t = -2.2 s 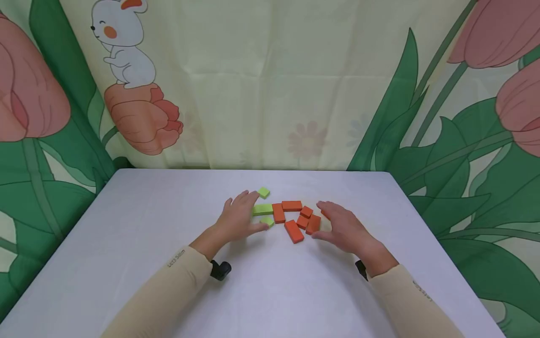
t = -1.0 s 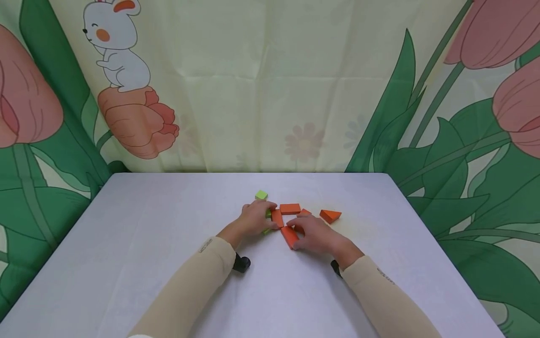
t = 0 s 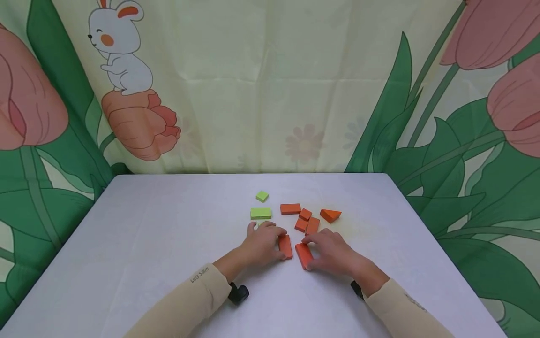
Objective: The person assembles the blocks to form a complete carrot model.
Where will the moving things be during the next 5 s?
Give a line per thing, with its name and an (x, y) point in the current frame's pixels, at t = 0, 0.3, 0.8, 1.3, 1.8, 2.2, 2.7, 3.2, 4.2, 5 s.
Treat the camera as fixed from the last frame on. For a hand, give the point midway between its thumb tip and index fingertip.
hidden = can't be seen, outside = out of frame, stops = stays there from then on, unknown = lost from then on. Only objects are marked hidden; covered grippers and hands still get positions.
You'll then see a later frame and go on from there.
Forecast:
orange rectangular block: (286, 247) (298, 254) (313, 256) (321, 254) stops
orange rectangular block: (304, 255) (317, 257) (326, 255) (332, 253) (335, 251) stops
orange rectangular block: (312, 226) (312, 226) (312, 226) (312, 226) (312, 226) (312, 226) (312, 226) (314, 228) (309, 232) (298, 246)
left hand: (290, 247) (302, 255) (318, 256) (325, 255) (328, 254) (328, 250) (316, 228) (319, 226) (314, 233) (302, 246)
right hand: (307, 257) (318, 257) (329, 257) (333, 255) stops

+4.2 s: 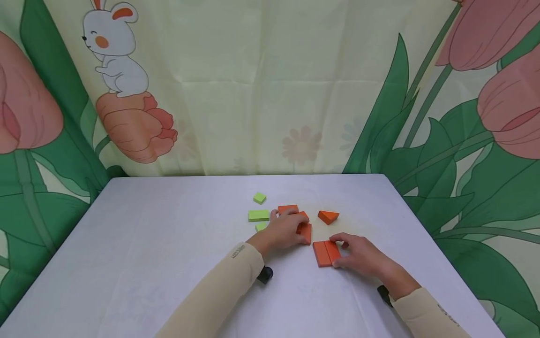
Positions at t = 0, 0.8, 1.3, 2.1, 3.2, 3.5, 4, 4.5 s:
orange rectangular block: (306, 234) (296, 247) (305, 256) (311, 255) (316, 264) stops
left hand: (312, 234) (300, 248) (308, 257) (316, 256) (320, 265) (321, 265) (322, 265) (290, 227)

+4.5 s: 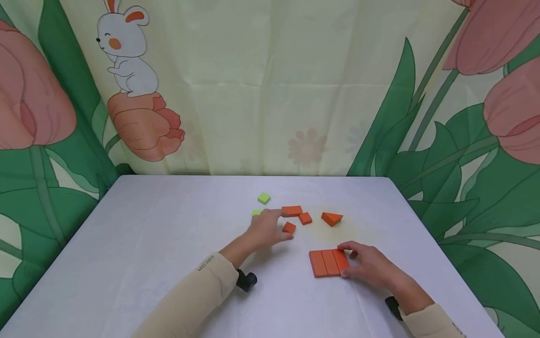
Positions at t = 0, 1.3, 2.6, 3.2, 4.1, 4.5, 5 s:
green rectangular block: (256, 213) (288, 211) (325, 241) stops
left hand: (293, 227) (281, 212) (319, 241) (324, 243) (322, 237) (288, 223) (270, 225)

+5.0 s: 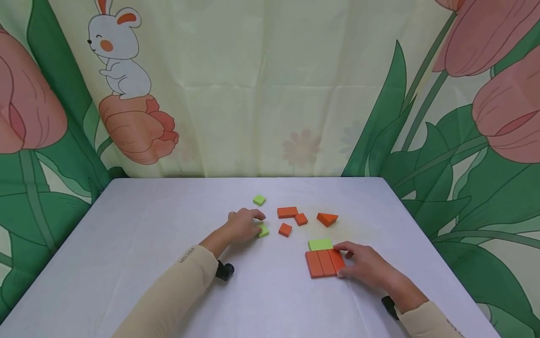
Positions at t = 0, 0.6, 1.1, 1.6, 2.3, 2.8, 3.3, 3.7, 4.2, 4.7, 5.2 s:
small green square block: (262, 230) (265, 234) (277, 248) (294, 242) (300, 236) (302, 235) stops
left hand: (266, 226) (267, 235) (282, 250) (299, 244) (304, 237) (307, 237) (309, 238) (309, 238) (309, 238) (308, 237) (286, 224)

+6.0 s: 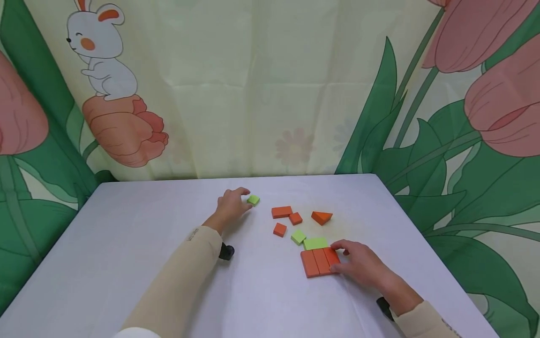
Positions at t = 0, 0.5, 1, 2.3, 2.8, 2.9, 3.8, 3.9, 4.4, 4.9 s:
small green square block: (253, 199) (253, 199) (254, 200) (293, 211) (313, 224) (315, 226) (319, 231) (319, 231) (322, 231) (325, 233)
left hand: (253, 200) (255, 202) (256, 202) (296, 212) (316, 225) (319, 227) (318, 232) (319, 232) (324, 235) (325, 237)

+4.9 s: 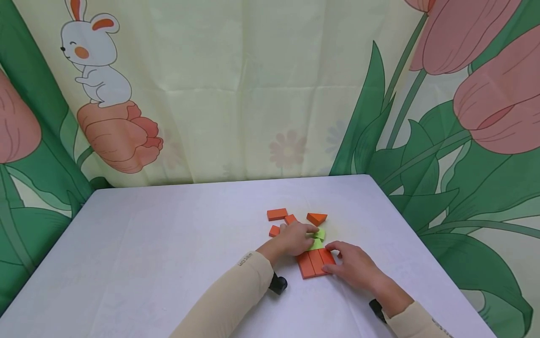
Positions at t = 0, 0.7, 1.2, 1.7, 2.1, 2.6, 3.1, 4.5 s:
small orange square block: (274, 231) (274, 231) (274, 231) (274, 231) (274, 231) (274, 231) (276, 232) (271, 260)
left hand: (320, 238) (303, 232) (280, 230) (273, 230) (277, 229) (275, 220) (280, 227) (276, 259)
right hand: (327, 261) (327, 261) (323, 254) (319, 247) (319, 248) unknown

